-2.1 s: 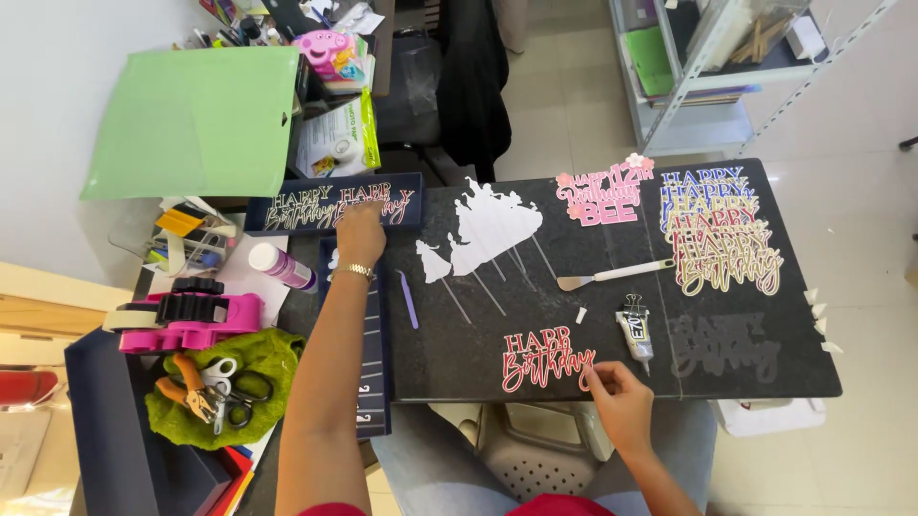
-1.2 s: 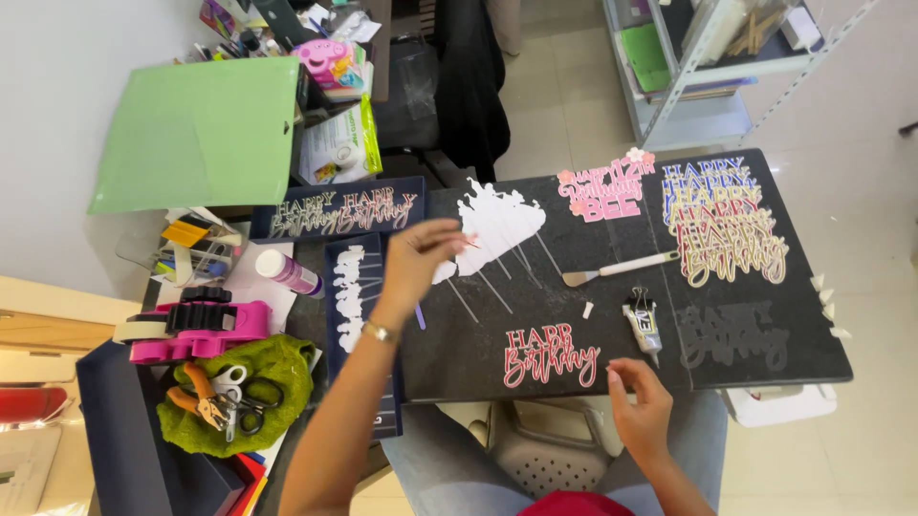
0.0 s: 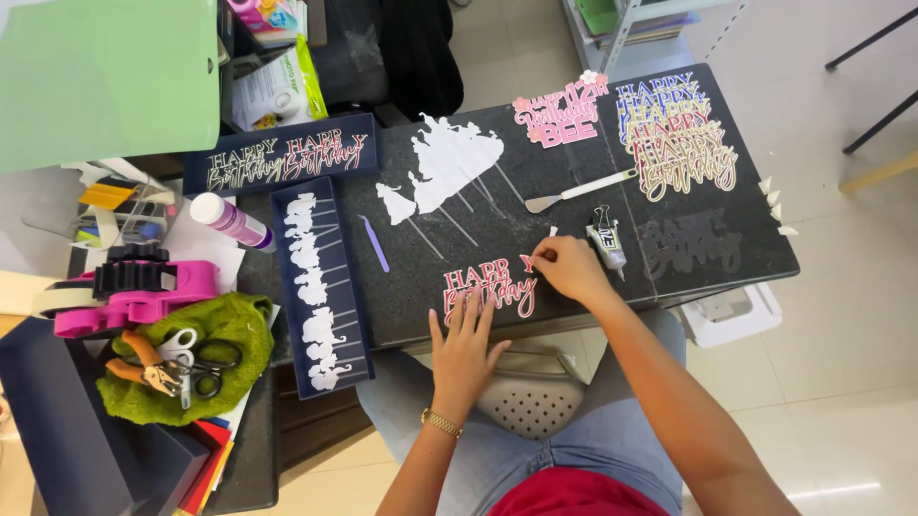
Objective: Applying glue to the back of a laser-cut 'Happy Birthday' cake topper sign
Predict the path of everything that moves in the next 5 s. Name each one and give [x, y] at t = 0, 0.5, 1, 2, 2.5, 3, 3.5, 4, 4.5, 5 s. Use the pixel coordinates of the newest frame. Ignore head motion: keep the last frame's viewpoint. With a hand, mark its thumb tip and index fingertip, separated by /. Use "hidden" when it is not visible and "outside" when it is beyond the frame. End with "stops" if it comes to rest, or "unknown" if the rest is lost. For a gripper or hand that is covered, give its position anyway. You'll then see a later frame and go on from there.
red and white Happy Birthday topper: [488, 291] [442, 300] [425, 300] stops
small red letter Y: [528, 264] [476, 274] [461, 270] stops
clear plastic Happy Birthday cutout: [690, 244] [690, 244] [690, 244] [689, 237] [689, 246] [624, 343] [500, 289] [623, 307] [691, 346] [660, 370]
left hand: [510, 342]/[493, 296] [463, 348]/[441, 308] [467, 351]/[436, 313] [532, 376]/[526, 342] [533, 378]/[529, 346] [584, 343]/[599, 328] [472, 331]/[476, 323] [599, 330]/[587, 297] [650, 363]/[625, 285] [652, 363]/[643, 284]
right hand: [533, 262]/[531, 260] [480, 268]/[483, 273] [587, 250]/[589, 242] [667, 299]/[671, 242] [688, 286]/[678, 271] [639, 354]/[625, 347] [600, 248]/[609, 222] [624, 303]/[612, 286] [644, 352]/[626, 339] [645, 359]/[642, 350]

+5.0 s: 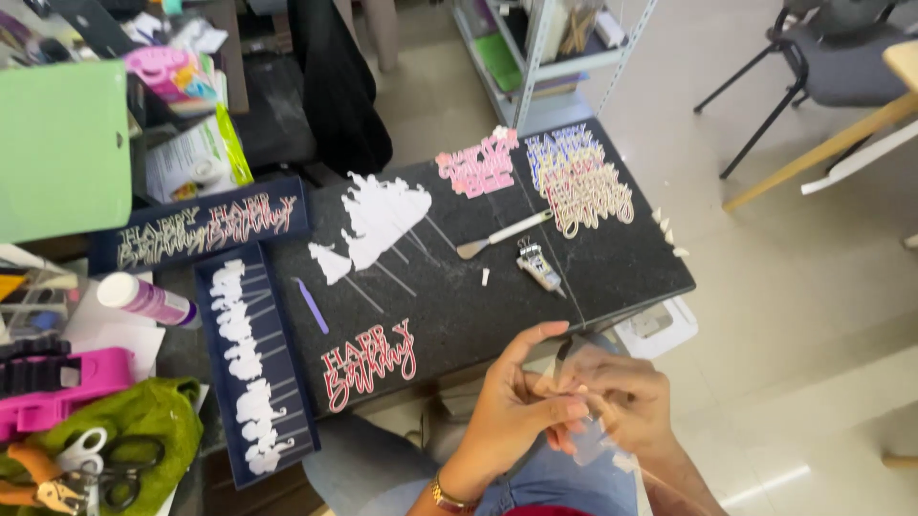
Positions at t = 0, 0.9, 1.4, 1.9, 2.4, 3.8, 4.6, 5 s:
clear plastic Happy Birthday cutout: [595, 409] [626, 363] [638, 361] [626, 351] hidden [481, 354] [472, 350] [494, 350]
left hand: [585, 404]/[569, 328] [612, 399]/[571, 302] [603, 407]/[556, 301] [597, 384]/[551, 304] [501, 432]/[499, 426] [454, 376]/[480, 322] [437, 380]/[477, 347] [475, 397]/[498, 359]
right hand: [579, 401]/[575, 393] [600, 392]/[595, 359] [627, 360]/[585, 371] [677, 386]/[661, 352] [746, 432]/[721, 441] [492, 433]/[491, 326] [568, 410]/[550, 395] [557, 365]/[555, 343]

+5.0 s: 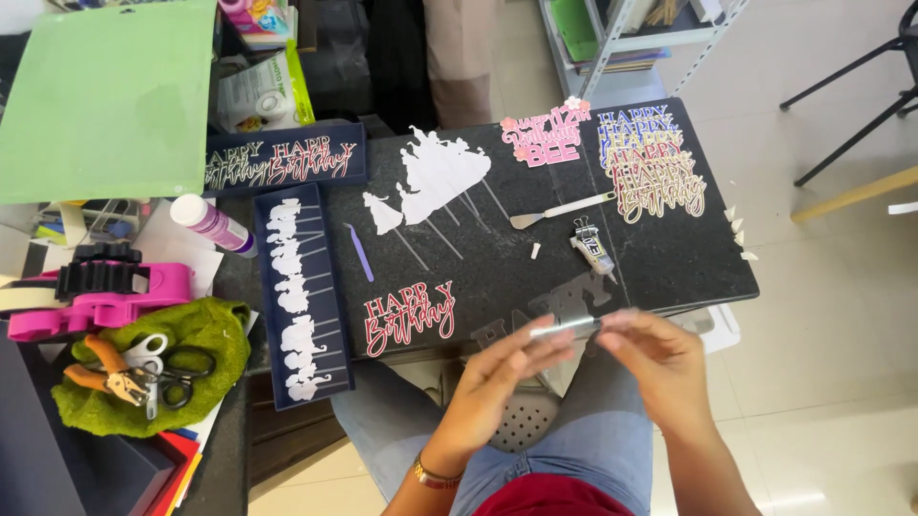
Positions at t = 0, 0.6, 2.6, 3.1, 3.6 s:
red and white Happy Birthday topper: [409, 317] [409, 317] [421, 336] [415, 338] [404, 323]
clear plastic Happy Birthday cutout: [549, 318] [528, 299] stops
left hand: [523, 361]/[550, 328] [474, 364]/[473, 355] [432, 354]/[428, 327] [398, 347]/[408, 336] [408, 316]/[402, 299]
right hand: [605, 344]/[608, 322] [555, 314]/[557, 313] unknown

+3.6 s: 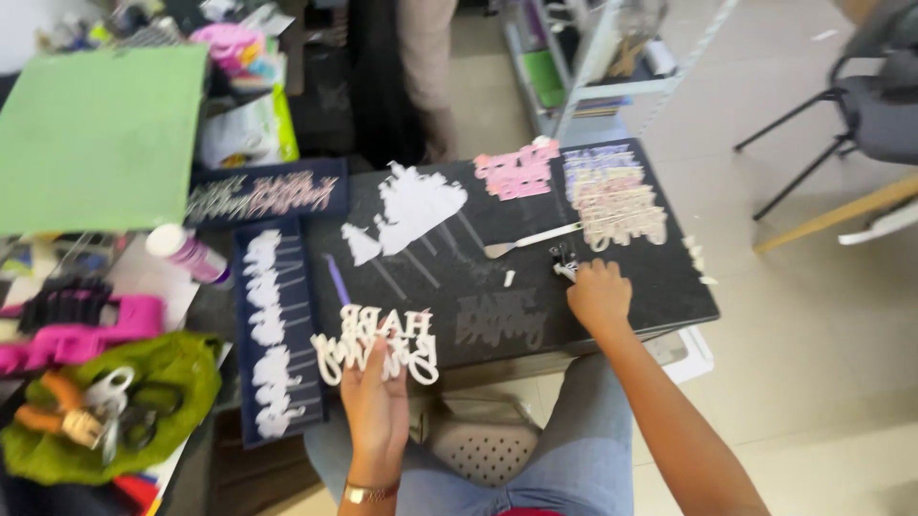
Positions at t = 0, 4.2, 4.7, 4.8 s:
glue tube with binder clip: [569, 268] [644, 369] [607, 370] [612, 374]
right hand: [582, 286]/[588, 277] [621, 363]/[620, 354] [609, 345]/[584, 361] [612, 347]/[587, 363]

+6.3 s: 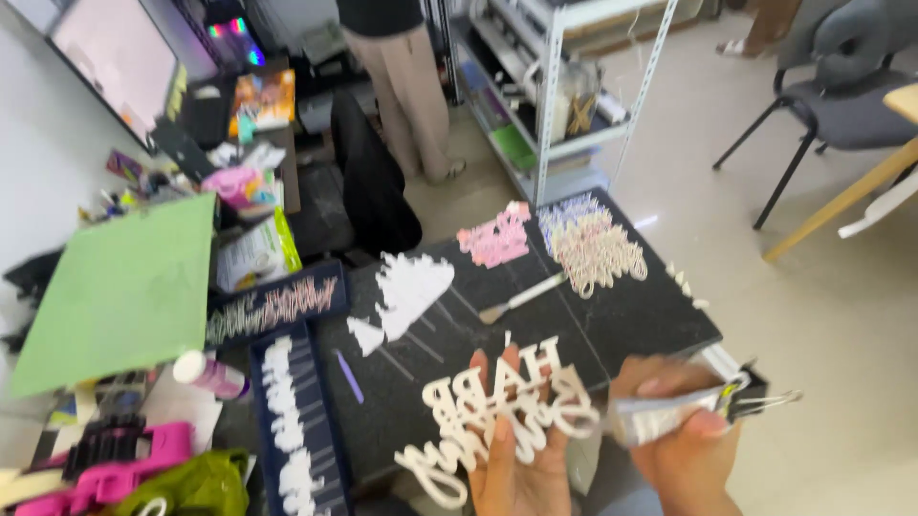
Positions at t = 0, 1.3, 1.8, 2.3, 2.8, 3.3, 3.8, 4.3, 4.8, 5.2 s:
red and white Happy Birthday topper: [496, 419] hidden [696, 493] [703, 501] [690, 514] [772, 501] outside outside outside [712, 513]
glue tube with binder clip: [674, 413] [906, 356] [773, 344] [752, 344] [723, 377] [841, 380] [842, 436] [760, 428] [827, 390] [762, 365]
right hand: [715, 421]/[648, 387] outside/[866, 331] [779, 346]/[707, 331] [769, 353]/[709, 350] [741, 382]/[690, 356] [860, 389]/[807, 359] [856, 447]/[792, 407] [764, 434]/[716, 401] [839, 395]/[772, 385] [774, 367]/[721, 364]

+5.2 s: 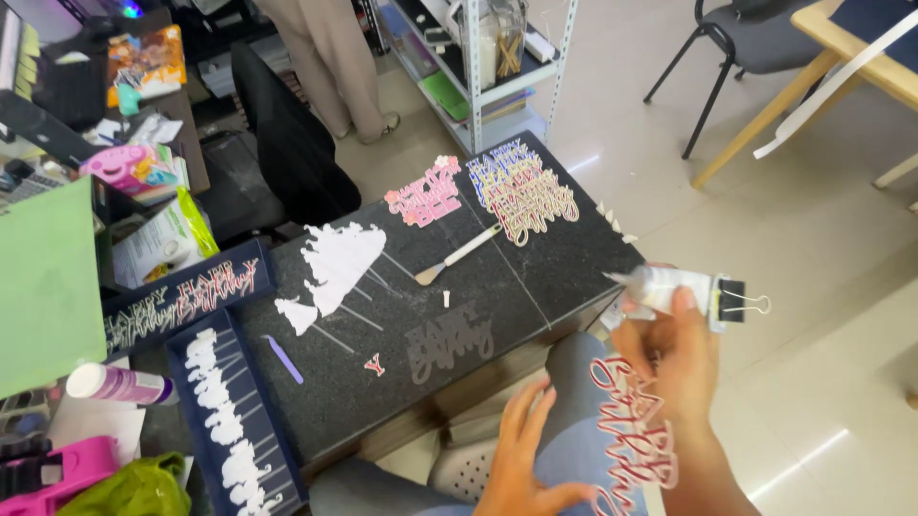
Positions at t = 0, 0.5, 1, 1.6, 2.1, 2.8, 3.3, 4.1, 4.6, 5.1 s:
red and white Happy Birthday topper: [634, 439] [592, 424] [631, 411] [640, 404] [609, 440] [460, 405] [461, 403] [468, 421] [459, 447] [460, 446]
glue tube with binder clip: [674, 292] [659, 285] [689, 265] [695, 264] [607, 282] [649, 350] [627, 381] [643, 356] [600, 414] [600, 406]
left hand: [591, 486]/[558, 395] [518, 438]/[511, 388] [500, 470]/[502, 476] [495, 422]/[484, 429] [562, 452]/[539, 395] [466, 398]/[468, 351] [499, 422]/[475, 382] [482, 406]/[463, 363] [481, 431]/[464, 382] [480, 431]/[464, 382]
right hand: [684, 293]/[638, 296] [661, 284]/[636, 263] [695, 263]/[648, 271] [699, 259]/[653, 280] [623, 277]/[582, 286] [659, 348]/[632, 335] [630, 378]/[600, 358] [662, 340]/[617, 338] [598, 405]/[572, 383] [600, 395]/[580, 377]

